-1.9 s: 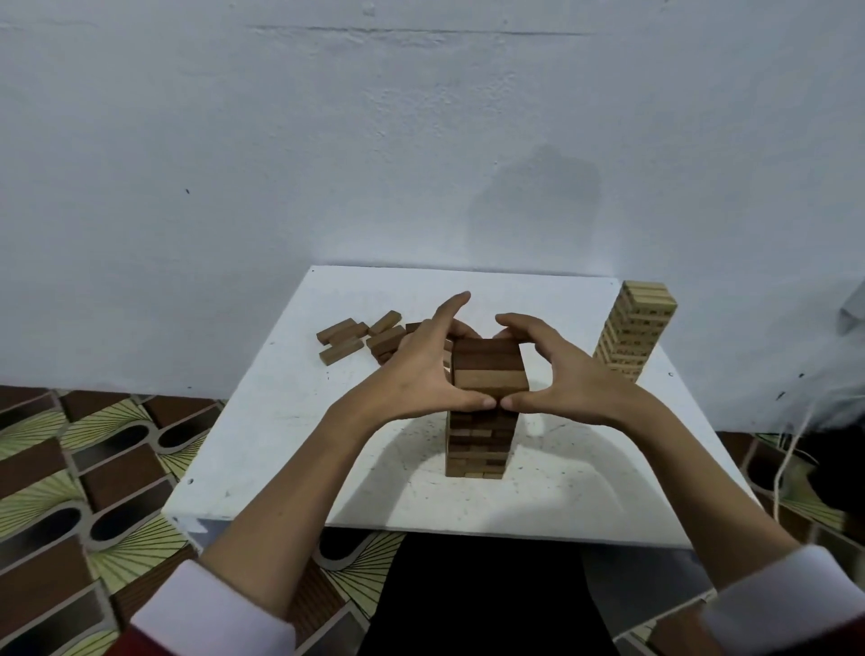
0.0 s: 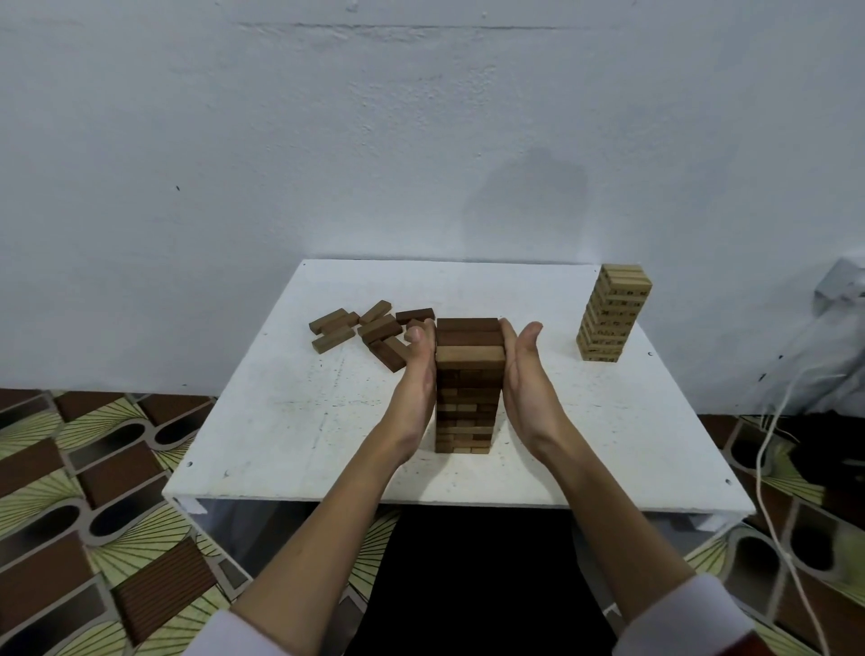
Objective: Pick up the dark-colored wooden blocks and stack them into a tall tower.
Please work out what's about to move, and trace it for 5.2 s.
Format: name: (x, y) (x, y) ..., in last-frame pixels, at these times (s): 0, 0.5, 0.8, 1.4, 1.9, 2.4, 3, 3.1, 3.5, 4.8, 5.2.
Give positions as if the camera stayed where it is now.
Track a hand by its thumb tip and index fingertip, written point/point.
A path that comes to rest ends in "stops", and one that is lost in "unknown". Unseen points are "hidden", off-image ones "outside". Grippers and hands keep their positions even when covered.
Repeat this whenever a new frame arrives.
row of three wooden blocks (tan, dark, brown): (387, 356) (387, 356) (387, 356) (387, 356) (387, 356) (377, 363) (362, 400) (362, 401) (360, 409) (343, 403) (336, 339)

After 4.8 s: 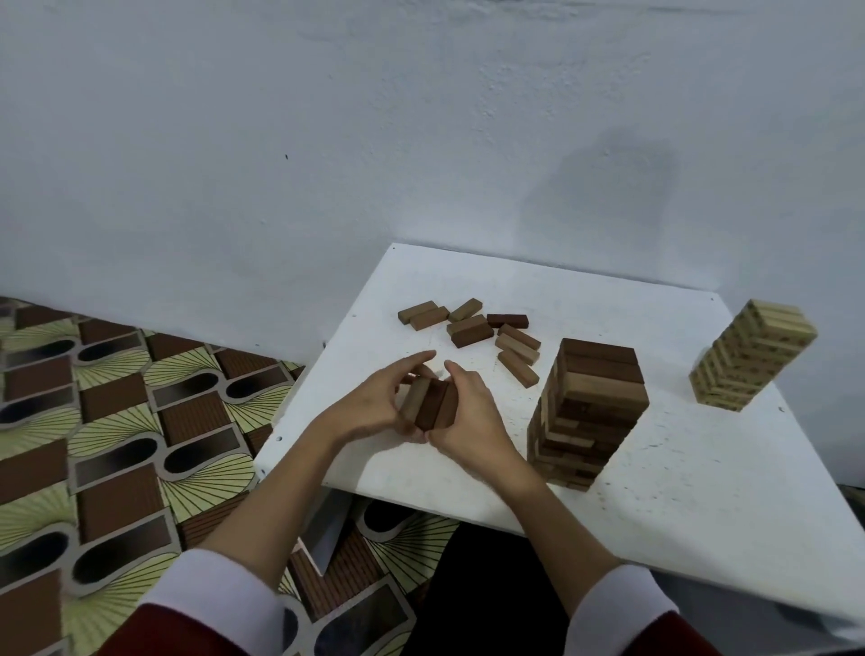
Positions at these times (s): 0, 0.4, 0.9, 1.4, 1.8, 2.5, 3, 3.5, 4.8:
row of three wooden blocks (tan, dark, brown): (430, 403) (446, 341) (606, 355) (610, 368) stops
left hand: (420, 435)/(438, 358) (433, 384)/(454, 285) (611, 397)/(602, 281) (612, 402)/(602, 291) (609, 400)/(596, 292) (607, 397)/(591, 291) (504, 389)/(475, 334) (528, 390)/(553, 336) (519, 311)/(519, 305)
right hand: (409, 435)/(442, 359) (436, 372)/(461, 277) (609, 394)/(622, 283) (618, 408)/(635, 299) (617, 407)/(636, 305) (614, 405)/(627, 310) (711, 342)/(650, 334) (718, 350)/(613, 326) (706, 322)/(683, 296)

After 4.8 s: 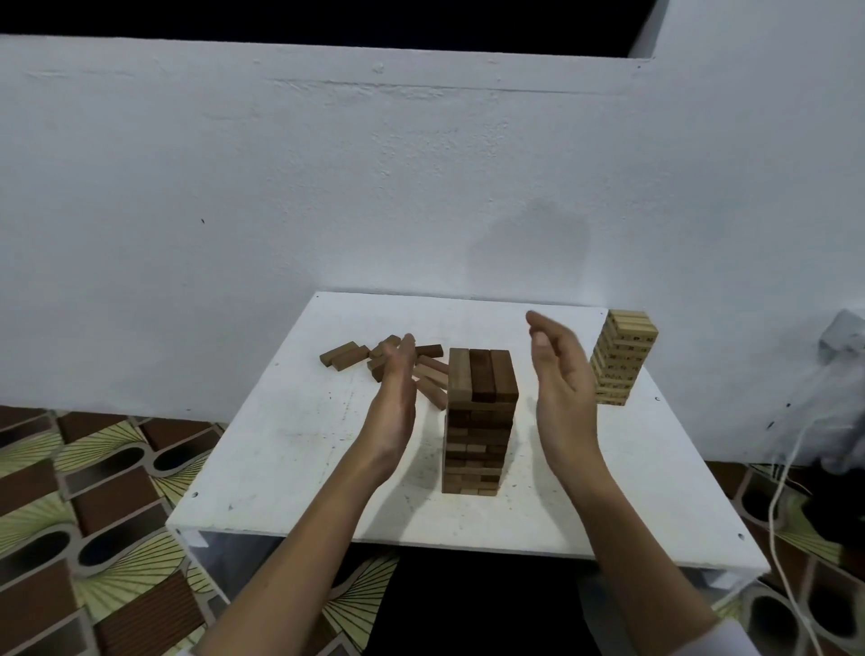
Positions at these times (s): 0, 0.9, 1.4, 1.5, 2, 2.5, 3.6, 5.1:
row of three wooden blocks (two tan, one dark): (431, 384) (424, 372) (398, 388) (397, 389) (378, 416) (375, 435) (373, 429) (342, 382)
left hand: (400, 339)/(411, 335) (376, 386)/(385, 364) (365, 394)/(377, 375) (354, 398)/(363, 385) (344, 428)/(361, 415) (377, 450)/(366, 392) (382, 446)/(363, 384) (356, 392)/(322, 357)
right hand: (534, 330)/(521, 312) (416, 393)/(426, 375) (400, 411)/(401, 402) (404, 406)/(401, 402) (390, 426)/(385, 400) (346, 419)/(366, 417) (401, 424)/(390, 406) (372, 371)/(365, 356)

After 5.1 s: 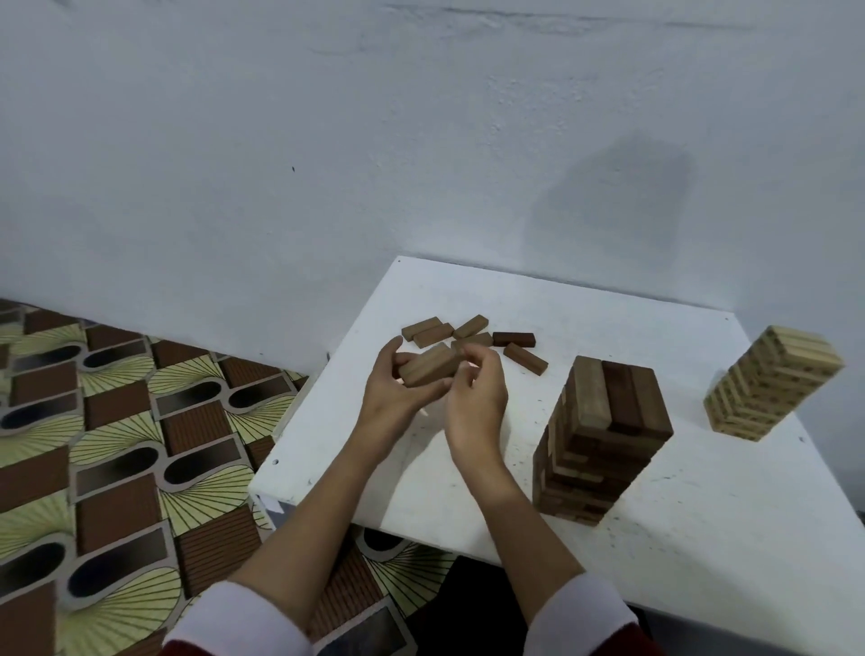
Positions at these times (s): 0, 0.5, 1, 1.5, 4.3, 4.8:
row of three wooden blocks (two tan, one dark): (431, 365) (541, 287) (635, 370) (629, 380) stops
left hand: (451, 383)/(415, 336) (554, 331)/(508, 235) (663, 420)/(631, 288) (644, 427)/(616, 297) (593, 356)/(579, 356) (612, 377)/(576, 341)
right hand: (473, 363)/(465, 343) (576, 301)/(575, 235) (652, 419)/(651, 320) (645, 427)/(644, 329) unknown

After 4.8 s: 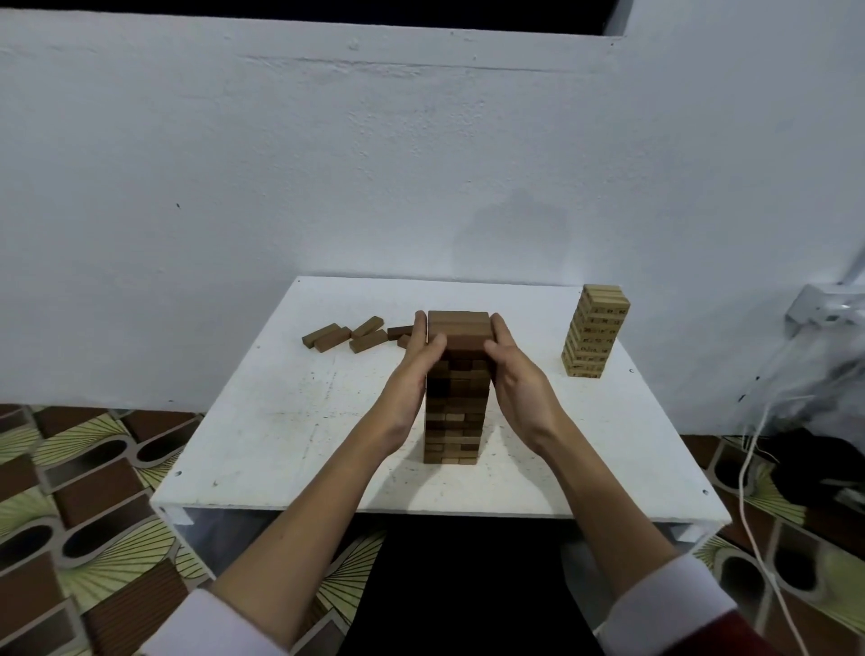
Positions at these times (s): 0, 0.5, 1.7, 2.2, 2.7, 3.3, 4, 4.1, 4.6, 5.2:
row of three medium-brown wooden blocks: (331, 338) (331, 338) (331, 338) (331, 338) (331, 338) (331, 335) (331, 331) (333, 332) (341, 366) (344, 399)
left hand: (442, 328)/(426, 311) (443, 377)/(428, 311) (453, 361)/(426, 308) unknown
right hand: (482, 339)/(485, 316) (475, 376)/(483, 315) (467, 367)/(485, 314) (514, 315)/(478, 314) (525, 310)/(490, 313) (313, 356)/(290, 342) (338, 361)/(353, 335) (342, 357)/(357, 337) (349, 393)/(336, 388) (380, 409)/(373, 372)

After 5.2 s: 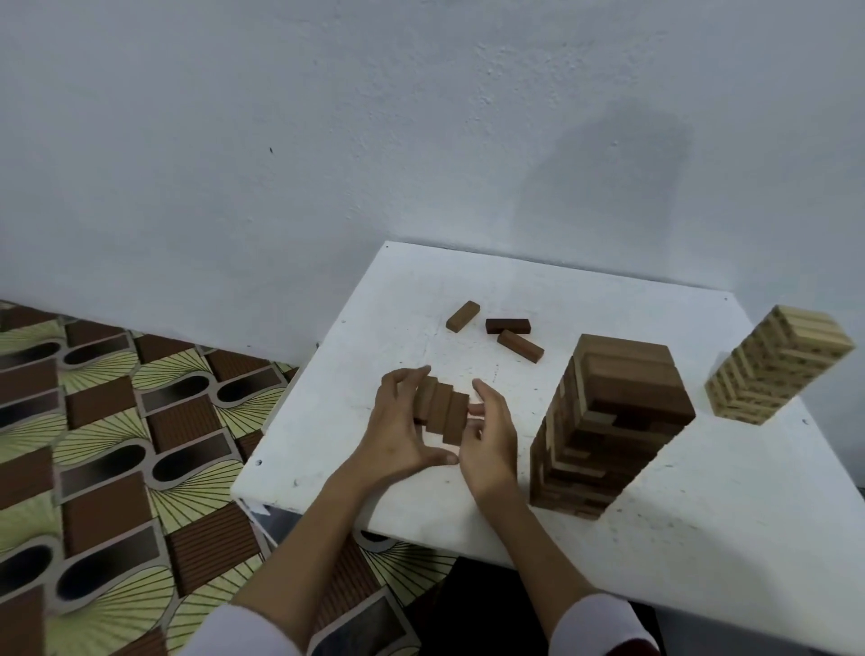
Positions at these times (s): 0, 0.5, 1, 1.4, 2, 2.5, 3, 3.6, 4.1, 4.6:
row of three medium-brown wooden blocks: (439, 408) (437, 424) (437, 429) (434, 430) (433, 430) (422, 407) (556, 325) (648, 366) stops
left hand: (461, 458)/(428, 366) (445, 458)/(441, 375) (443, 466)/(442, 373) (434, 467)/(443, 376) (423, 465)/(438, 384) (418, 443)/(423, 350) (546, 381)/(540, 217) (647, 404)/(636, 259) (656, 419)/(623, 274) (656, 410)/(624, 274)
right hand: (478, 424)/(473, 378) (438, 448)/(449, 390) (429, 446)/(449, 388) (432, 449)/(446, 391) (434, 451)/(444, 395) (424, 420)/(438, 351) (563, 376)/(559, 246) (658, 409)/(657, 296) (657, 422)/(676, 292) (649, 411)/(663, 299)

